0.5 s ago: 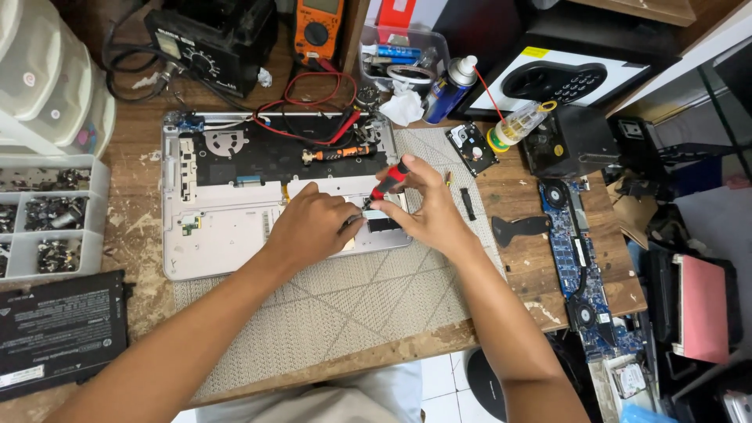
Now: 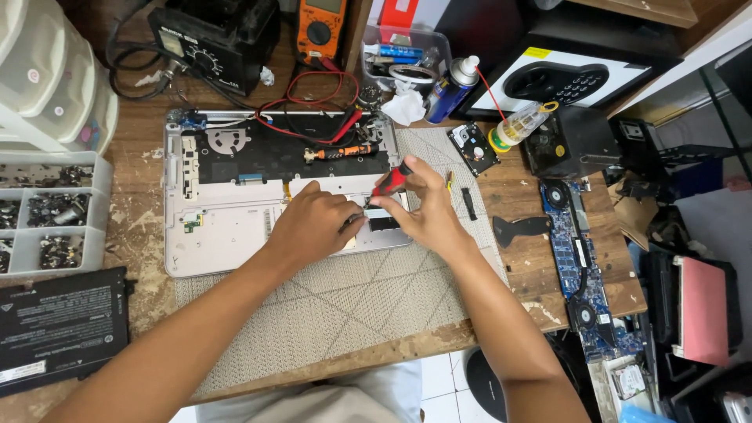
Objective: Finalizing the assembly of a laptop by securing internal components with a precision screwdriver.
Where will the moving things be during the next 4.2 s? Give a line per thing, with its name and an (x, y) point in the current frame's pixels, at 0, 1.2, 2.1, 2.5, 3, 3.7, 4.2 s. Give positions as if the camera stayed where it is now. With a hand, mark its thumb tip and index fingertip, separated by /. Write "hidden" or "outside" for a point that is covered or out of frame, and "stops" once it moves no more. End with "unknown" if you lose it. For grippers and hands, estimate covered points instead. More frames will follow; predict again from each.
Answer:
left hand: (356, 221)/(358, 216) (356, 222)/(356, 218) (357, 221)/(357, 216) (356, 220)/(356, 217) (352, 219)/(355, 214) (339, 209)/(347, 212) (339, 207)/(338, 219)

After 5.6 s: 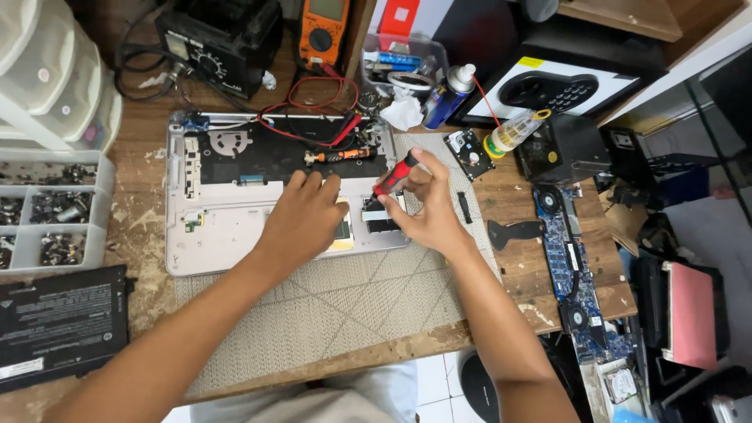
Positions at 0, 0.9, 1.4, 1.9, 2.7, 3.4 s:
left hand: (332, 206)/(337, 213) (343, 222)/(346, 233) (345, 225)/(347, 233) (348, 212)/(347, 220) (349, 217)/(353, 220) (348, 217)/(354, 220)

